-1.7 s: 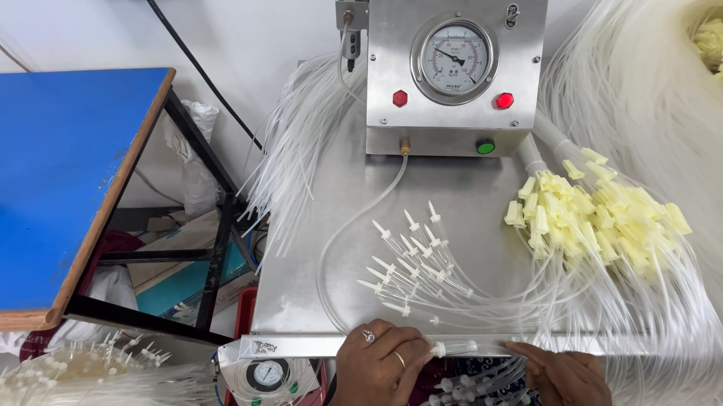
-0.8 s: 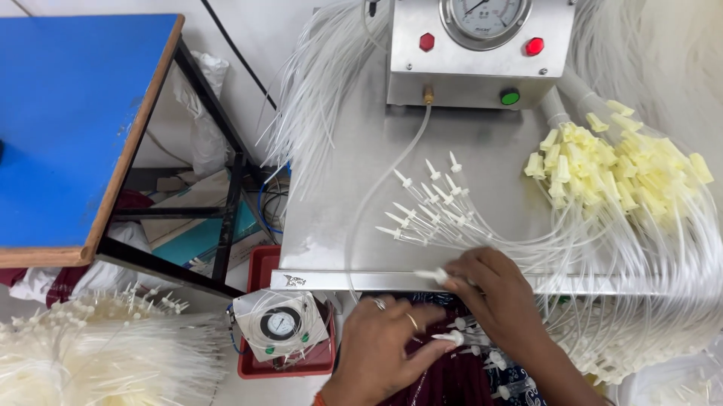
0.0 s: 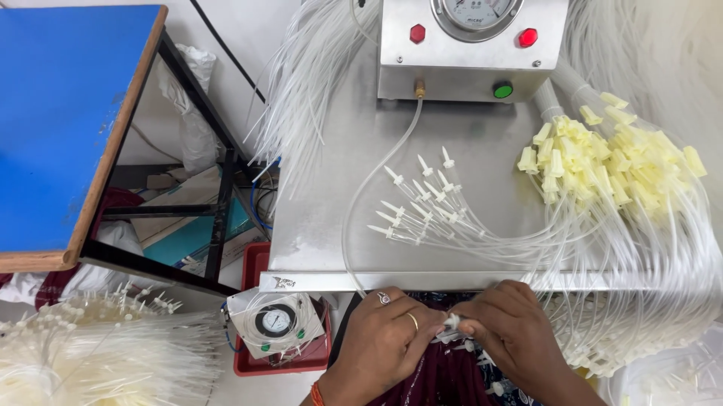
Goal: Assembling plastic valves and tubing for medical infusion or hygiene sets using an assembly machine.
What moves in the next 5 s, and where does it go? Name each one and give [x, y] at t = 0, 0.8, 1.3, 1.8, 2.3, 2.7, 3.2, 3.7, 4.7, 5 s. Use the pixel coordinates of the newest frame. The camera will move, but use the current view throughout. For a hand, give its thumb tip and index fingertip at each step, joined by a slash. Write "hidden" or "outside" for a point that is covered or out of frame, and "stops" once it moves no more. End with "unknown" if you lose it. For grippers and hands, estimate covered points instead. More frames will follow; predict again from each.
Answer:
clear air test hose: [361, 187] [342, 183] [348, 175] [363, 189] [353, 182] [348, 180] [334, 190] [337, 195] [382, 203] [354, 185]
infusion tube with white spike: [452, 323] [437, 301] [434, 292] [461, 340] hidden hidden hidden hidden hidden hidden
infusion tube with white spike: [453, 218] [453, 218] [453, 218] [478, 223] [459, 301] [441, 296] [433, 307] [438, 304] [490, 359] hidden
infusion tube with white spike: [389, 232] [389, 232] [389, 232] [389, 232] [389, 232] [389, 232] [389, 232] [389, 232] [394, 261] [442, 285]
left hand: [438, 327]/[439, 319] [429, 301]/[424, 294] [423, 301]/[421, 296] [455, 352]/[443, 332] [434, 312]/[435, 302] [428, 307]/[429, 301] [424, 297]/[416, 301] [426, 304]/[419, 305] [481, 383]/[473, 360] [426, 330]/[421, 317]
right hand: [460, 327]/[459, 308] [527, 310]/[522, 292] [559, 279]/[551, 276] [498, 255]/[503, 239] [472, 314]/[470, 291] [505, 313]/[508, 298] [518, 301]/[513, 285] unknown

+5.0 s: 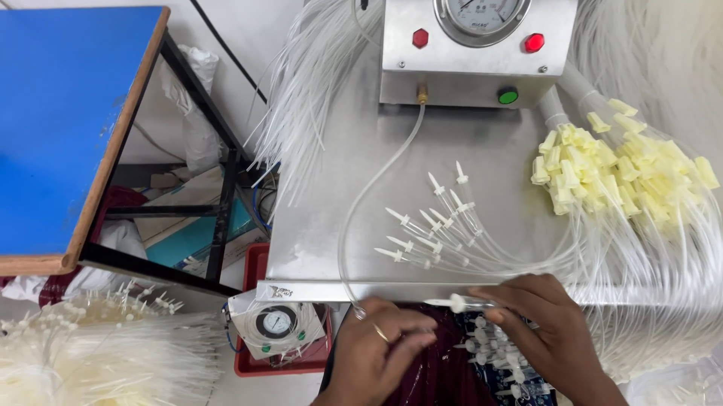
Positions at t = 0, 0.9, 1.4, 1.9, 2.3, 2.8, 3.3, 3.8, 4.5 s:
clear air test hose: [361, 193] [365, 191] [350, 183] [342, 198] [343, 204] [368, 208] [380, 208] [348, 198] [342, 182]
infusion tube with white spike: [456, 303] [481, 331] [445, 310] [442, 303] [445, 305] [455, 365] [455, 382] hidden hidden
infusion tube with white spike: [398, 256] [398, 256] [398, 256] [398, 256] [398, 256] [398, 256] [370, 280] [430, 314] [422, 308]
left hand: [435, 341]/[430, 328] [445, 337]/[440, 323] [426, 316]/[423, 307] [430, 313]/[420, 304] [431, 313]/[424, 308] [434, 360]/[435, 354] [466, 383]/[453, 373] [410, 323]/[401, 309] [415, 314]/[413, 310]
right hand: [480, 315]/[473, 286] [502, 332]/[497, 318] [535, 332]/[538, 325] [530, 310]/[517, 294] [527, 310]/[519, 299] [508, 283]/[507, 264] [402, 288]/[407, 270] [458, 310]/[448, 285] [511, 327]/[519, 318]

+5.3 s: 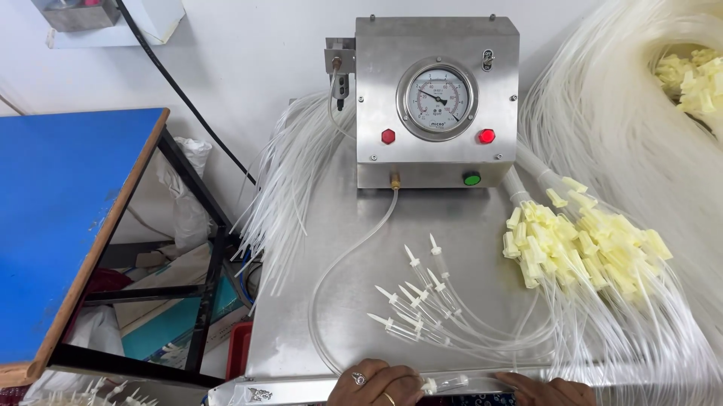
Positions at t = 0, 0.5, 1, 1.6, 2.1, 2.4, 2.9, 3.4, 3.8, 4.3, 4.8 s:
clear air test hose: [333, 265] [358, 269] [357, 281] [349, 269] [333, 268] [331, 266] [335, 270] [373, 278] [360, 276] [344, 269] [338, 272]
infusion tube with white spike: [429, 386] outside outside hidden hidden hidden hidden hidden hidden hidden hidden
infusion tube with white spike: [389, 324] [389, 324] [390, 365] outside [426, 378] [429, 376] [428, 381] outside outside hidden hidden
infusion tube with white spike: [418, 328] [418, 328] [418, 328] [418, 328] [418, 328] [418, 328] [418, 328] [418, 328] [400, 361] outside [415, 391]
left hand: [422, 389]/[413, 385] outside outside outside [419, 384]/[416, 376] [422, 381]/[419, 376] [422, 385]/[419, 381] outside outside outside [407, 401]/[405, 391]
right hand: [512, 386]/[503, 368] [467, 348]/[469, 334] [405, 362]/[416, 345] outside/[451, 396] [525, 386]/[522, 381] [526, 372]/[519, 364] [525, 375]/[519, 367] [440, 345]/[446, 337] [418, 372]/[425, 356] outside/[432, 401] outside/[502, 400]

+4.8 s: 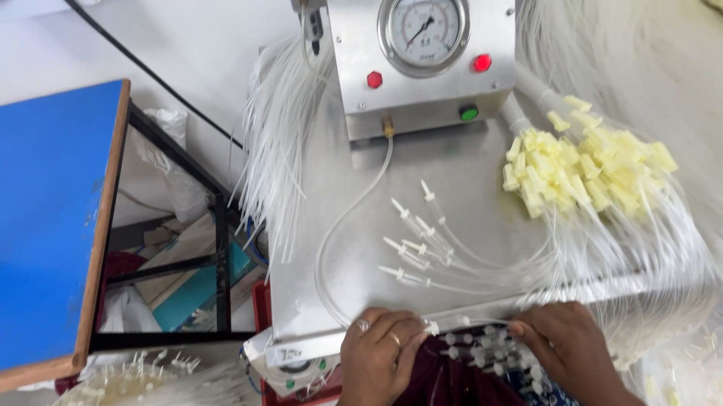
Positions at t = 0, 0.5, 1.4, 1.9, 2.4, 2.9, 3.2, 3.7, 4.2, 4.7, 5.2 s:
clear air test hose: [338, 223] [331, 216] [366, 226] [350, 226] [358, 221] [347, 219] [342, 215] [346, 219] [352, 218] [348, 219] [345, 210]
infusion tube with white spike: [432, 328] [433, 312] [460, 382] hidden hidden hidden hidden hidden hidden hidden hidden
infusion tube with white spike: [400, 274] [400, 274] [400, 279] [430, 365] [435, 387] [440, 314] [446, 291] [446, 312] [453, 341] [447, 315] [446, 300]
left hand: [424, 334]/[421, 326] [422, 327]/[416, 325] [446, 374]/[442, 369] [426, 349]/[416, 327] [448, 354]/[443, 347] [443, 314]/[439, 308] [438, 310]/[435, 305] [441, 315]/[437, 310] [458, 326]/[455, 318] [451, 314]/[446, 310] [451, 309]/[445, 307]
right hand: [513, 327]/[514, 319] [506, 315]/[495, 297] [442, 283]/[438, 263] [459, 335]/[447, 309] [476, 343]/[473, 328] [535, 306]/[523, 290] [534, 303]/[522, 290] [513, 313]/[517, 281] [507, 314]/[506, 297] [545, 300]/[529, 295] [549, 297]/[531, 286]

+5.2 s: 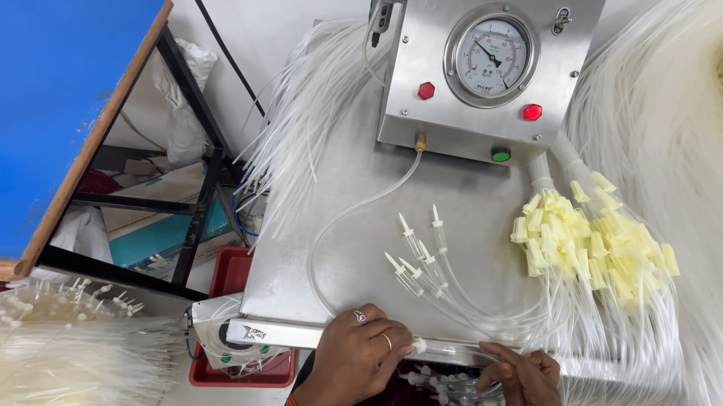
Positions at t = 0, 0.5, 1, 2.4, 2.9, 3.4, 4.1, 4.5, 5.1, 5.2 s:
clear air test hose: [338, 218] [338, 232] [366, 261] [331, 240] [332, 242] [329, 245] [349, 255] [336, 239] [329, 234] [329, 227]
infusion tube with white spike: [419, 345] [412, 365] outside hidden hidden hidden hidden hidden hidden hidden
infusion tube with white spike: [400, 270] [400, 270] [386, 296] [404, 373] [411, 383] [412, 386] outside hidden hidden hidden
infusion tube with white spike: [417, 273] [417, 273] [417, 273] [417, 273] [417, 273] [417, 273] [408, 325] outside [413, 383] [424, 365]
left hand: [410, 348]/[404, 344] [400, 373]/[399, 364] outside [393, 374]/[391, 368] [402, 372]/[390, 369] [399, 376]/[395, 369] outside [392, 391]/[390, 377] [394, 370]/[393, 361] [403, 357]/[400, 349]
right hand: [502, 362]/[488, 346] [514, 375]/[508, 363] [404, 311]/[412, 291] [489, 369]/[496, 372] unknown

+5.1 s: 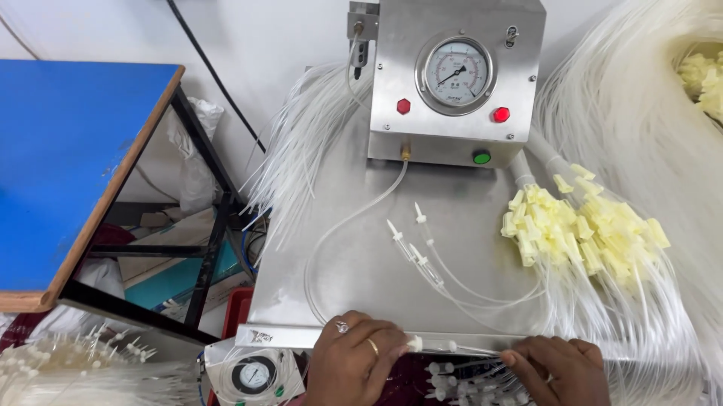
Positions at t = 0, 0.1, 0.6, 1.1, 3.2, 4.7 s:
clear air test hose: [332, 230] [332, 226] [335, 226] [342, 225] [331, 240] [363, 257]
infusion tube with white spike: [416, 344] [423, 331] [439, 325] [438, 316] [416, 357] outside
left hand: [403, 347]/[401, 339] [412, 337]/[409, 330] [414, 340]/[410, 338] [421, 340]/[414, 334] [411, 350]/[397, 350] outside
right hand: [497, 354]/[511, 351] [510, 346]/[516, 354] [511, 341]/[509, 326] [463, 338]/[483, 304] [515, 372]/[504, 361] [450, 279]/[452, 247]

